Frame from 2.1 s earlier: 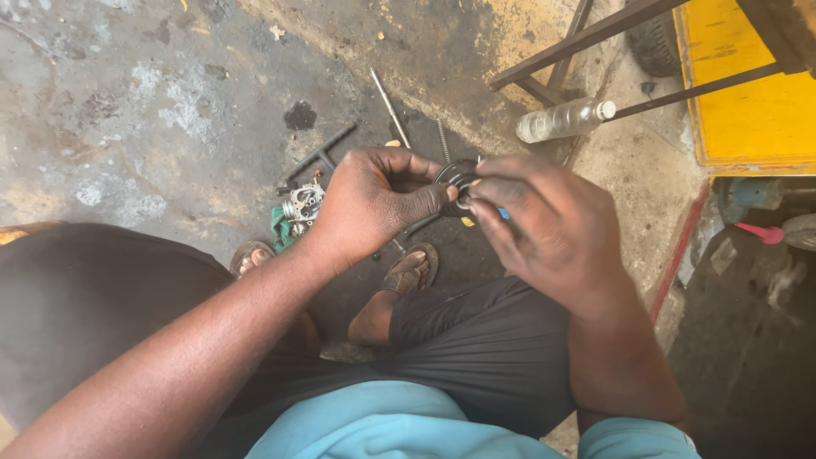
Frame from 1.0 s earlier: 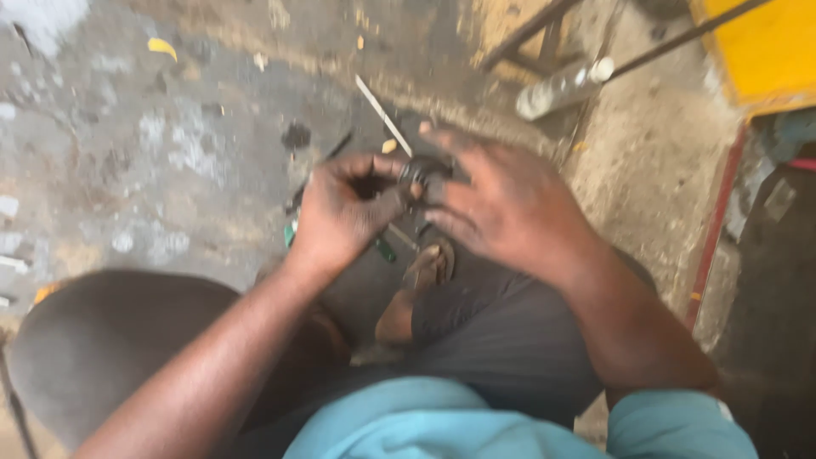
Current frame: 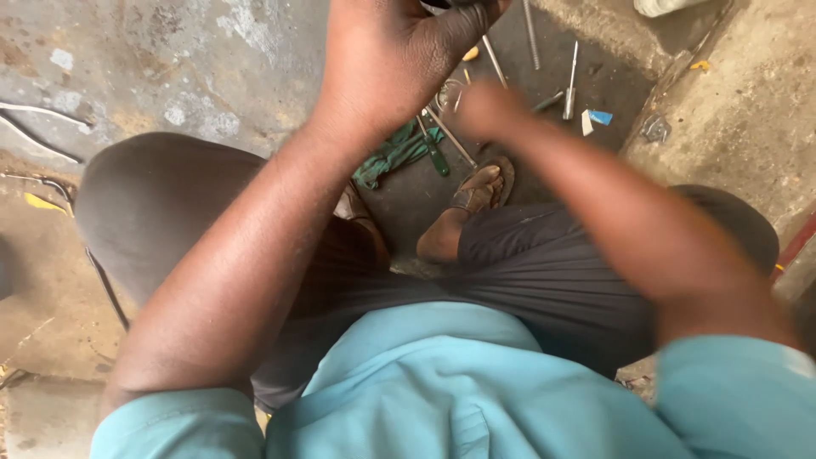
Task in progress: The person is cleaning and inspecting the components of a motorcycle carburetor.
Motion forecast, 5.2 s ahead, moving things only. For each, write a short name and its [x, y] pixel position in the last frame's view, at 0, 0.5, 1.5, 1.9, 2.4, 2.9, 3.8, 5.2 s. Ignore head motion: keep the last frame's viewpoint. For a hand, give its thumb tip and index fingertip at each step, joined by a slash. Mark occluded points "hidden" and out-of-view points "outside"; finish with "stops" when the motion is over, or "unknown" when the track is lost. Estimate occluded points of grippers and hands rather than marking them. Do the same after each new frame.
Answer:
black round carburetor diaphragm slide: [462, 4] outside [489, 59] [467, 32] [464, 62] [405, 4] [392, 1] outside
green-handled screwdriver: [431, 144] hidden hidden outside [595, 11] [615, 44] [604, 69] [560, 53]
small orange plastic needle retainer: hidden hidden hidden [573, 16] [515, 46] outside outside outside
left hand: [495, 6]/outside outside [494, 83]/[512, 30] [485, 71]/[492, 10] [500, 79]/[517, 34] [459, 28]/outside [448, 7]/outside outside
right hand: [450, 107]/[460, 102] [412, 155]/[424, 139] [392, 37]/[402, 24] [582, 35]/[589, 11] [531, 56]/[535, 47] [605, 81]/[615, 21] [583, 111]/[608, 52] [540, 88]/[555, 48]

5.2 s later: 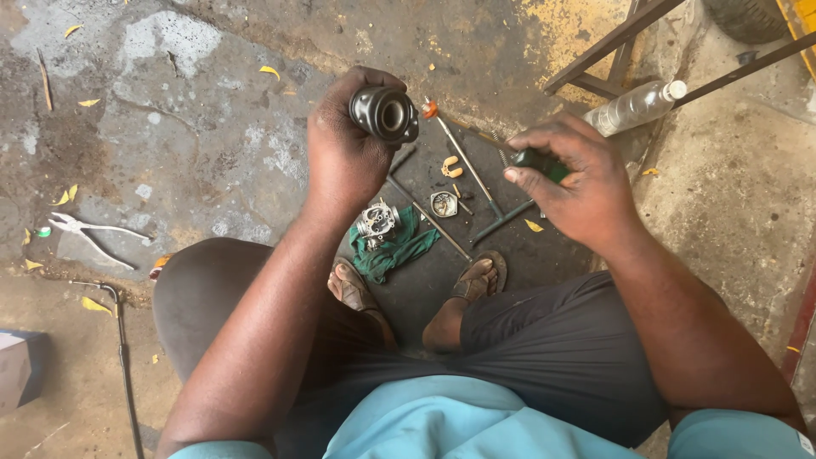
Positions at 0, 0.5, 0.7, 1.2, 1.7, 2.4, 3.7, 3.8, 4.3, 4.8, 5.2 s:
black round carburetor diaphragm slide: [385, 115] [397, 123] [403, 129] [419, 136] [402, 151] [414, 166] [421, 172] [421, 170] [415, 167] [448, 185] [460, 185]
green-handled screwdriver: [513, 153] [498, 161] [492, 165] [478, 178] [462, 196] [518, 193] [470, 201] [468, 200] [474, 200] [478, 238] [475, 236]
small orange plastic needle retainer: [430, 108] [413, 129] hidden hidden hidden hidden hidden hidden hidden hidden hidden
left hand: [408, 114]/[395, 90] [415, 122]/[409, 86] [403, 109]/[408, 82] [402, 138]/[436, 84] [386, 133]/[404, 72] [400, 142]/[422, 109] [405, 145]/[424, 114] [401, 145]/[421, 113] [394, 143]/[411, 106] [439, 163]/[450, 114] [440, 159]/[455, 109]
right hand: [508, 177]/[514, 149] [497, 184]/[498, 155] [491, 188]/[492, 159] [471, 199]/[470, 171] [458, 213]/[455, 182] [567, 223]/[594, 195] [487, 243]/[507, 226] [484, 239]/[502, 224] [492, 240]/[514, 227] [477, 189]/[459, 183] [481, 179]/[456, 183]

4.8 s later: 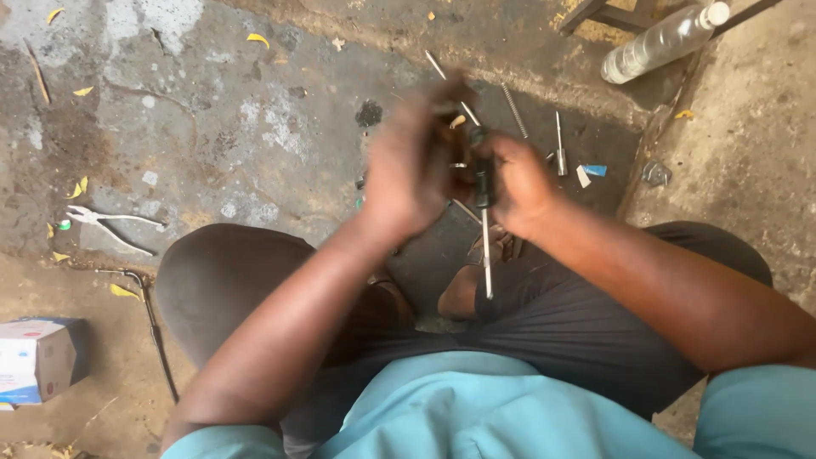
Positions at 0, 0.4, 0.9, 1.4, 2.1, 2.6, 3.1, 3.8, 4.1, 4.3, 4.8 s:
black round carburetor diaphragm slide: [442, 150] [456, 150] [420, 155] [452, 192] [448, 184] [432, 151] [430, 151] [398, 131] [395, 129] [392, 129] [367, 104]
green-handled screwdriver: [485, 204] [480, 203] [519, 159] [509, 137] [583, 101] [639, 53] [594, 100] [538, 97] [506, 102] [495, 108] [496, 104]
small orange plastic needle retainer: hidden hidden [510, 120] [499, 125] [481, 132] [448, 92] [445, 90] [409, 66] [408, 62] [408, 60] [406, 55]
left hand: [431, 125]/[441, 68] [432, 121]/[443, 61] [399, 100]/[433, 96] [464, 129]/[479, 149] [466, 129]/[477, 137] [444, 97]/[444, 97] [442, 101]/[438, 88] [409, 81]/[397, 69] [400, 73]/[392, 68] [396, 72]/[390, 56] [333, 38]/[357, 24]
right hand: [481, 150]/[461, 145] [484, 139]/[456, 145] [520, 119]/[508, 79] [485, 137]/[491, 79] [586, 68]/[593, 36] [759, 43]/[761, 21] [694, 117]/[707, 94] [569, 128]/[569, 91] [520, 125]/[511, 102] [507, 129]/[497, 103] [509, 129]/[500, 101]

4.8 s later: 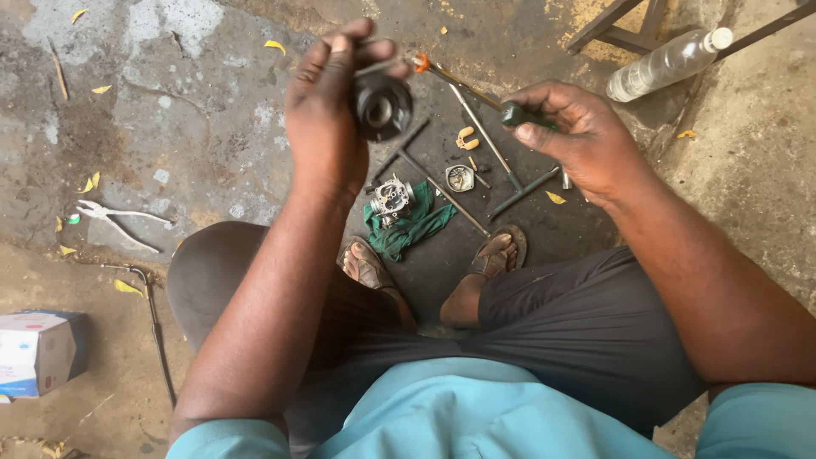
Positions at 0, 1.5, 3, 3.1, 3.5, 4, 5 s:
black round carburetor diaphragm slide: [380, 108] [391, 83] [367, 102] [366, 101] [392, 112] [409, 117] [437, 125]
green-handled screwdriver: [506, 111] [464, 139] [486, 155] [489, 155] [525, 158] [486, 205] [518, 179]
left hand: [349, 45]/[373, 32] [369, 63]/[353, 17] [332, 65]/[328, 12] [333, 66]/[330, 13] [364, 78]/[368, 29] [492, 159]/[504, 117] [418, 103]/[441, 118]
right hand: [518, 136]/[510, 109] [479, 159]/[466, 137] [513, 194]/[520, 165] [519, 193]/[528, 166] [574, 179]/[605, 150] [495, 114]/[475, 119] [510, 133]/[514, 111]

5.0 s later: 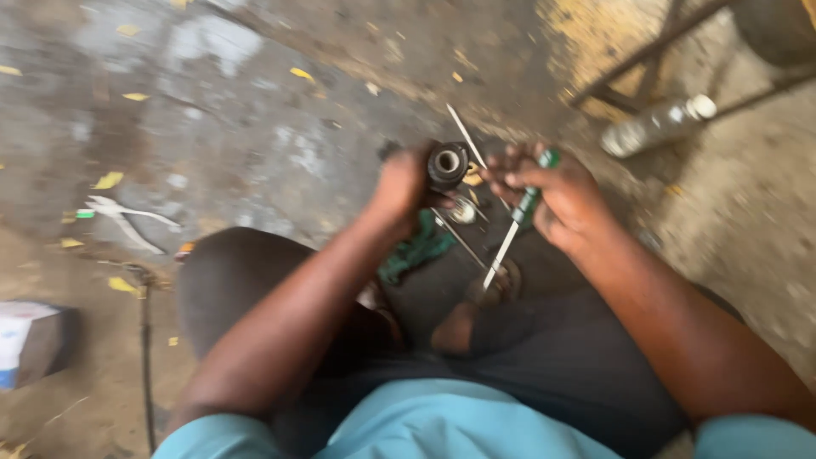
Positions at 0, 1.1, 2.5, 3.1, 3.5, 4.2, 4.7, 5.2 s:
black round carburetor diaphragm slide: [446, 166] [460, 201] [425, 161] [399, 125] [393, 95] [422, 120] [429, 128] [434, 133]
green-handled screwdriver: [518, 219] [565, 177] [509, 162] [511, 152] [493, 169] [472, 177] stops
small orange plastic needle retainer: hidden [482, 173] [446, 107] [474, 88] [443, 114] [424, 117] [433, 128] [439, 135]
left hand: [431, 145]/[450, 160] [474, 161]/[489, 171] [439, 121]/[439, 102] [379, 104]/[393, 88] [388, 80]/[320, 22] [430, 122]/[340, 29] [443, 132]/[353, 31] [449, 138]/[362, 36]
right hand: [513, 177]/[517, 158] [533, 180]/[529, 132] [522, 185]/[509, 162] [514, 178]/[507, 159] [500, 190]/[489, 169] [488, 198]/[482, 173] [484, 200]/[478, 176] [482, 201]/[476, 178]

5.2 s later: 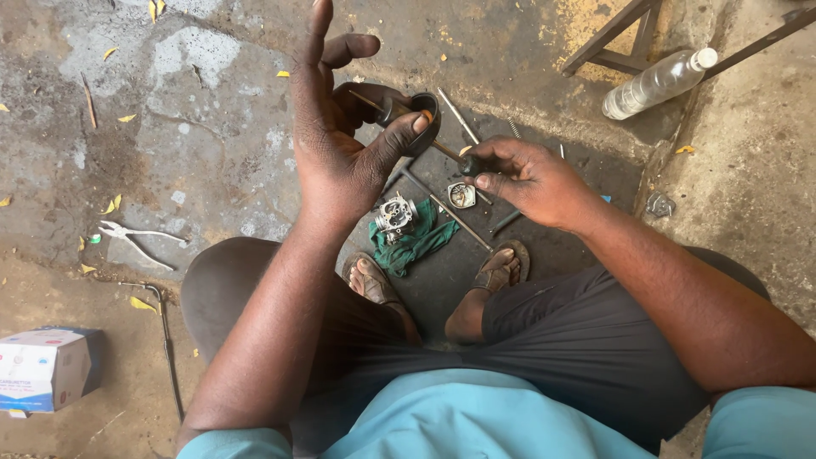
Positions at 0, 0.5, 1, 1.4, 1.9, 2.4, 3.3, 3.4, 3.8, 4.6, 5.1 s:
black round carburetor diaphragm slide: [412, 121] [413, 121] [395, 110] [386, 105] [390, 110] [381, 110] [401, 121] [403, 122] stops
green-handled screwdriver: [465, 163] [462, 164] [462, 162] [458, 170] [460, 173] [483, 157] [484, 164] [483, 164] [487, 167] [496, 172] [495, 169]
left hand: [428, 124]/[319, 24] [430, 121]/[336, 24] [400, 101]/[327, 20] [380, 92]/[327, 29] [362, 88]/[367, 64] [349, 86]/[364, 64] [370, 95]/[382, 75] [371, 95]/[382, 75] [373, 98]/[383, 76] [375, 96]/[386, 76] [379, 98]/[390, 77]
right hand: [479, 182]/[471, 157] [478, 184]/[471, 159] [477, 181]/[463, 172] [465, 190]/[462, 162] [470, 189]/[458, 160] [521, 193]/[535, 169] [513, 215]/[534, 201] [510, 214]/[532, 201] [515, 217]/[537, 203] [519, 227]/[540, 212] [518, 213]/[535, 207]

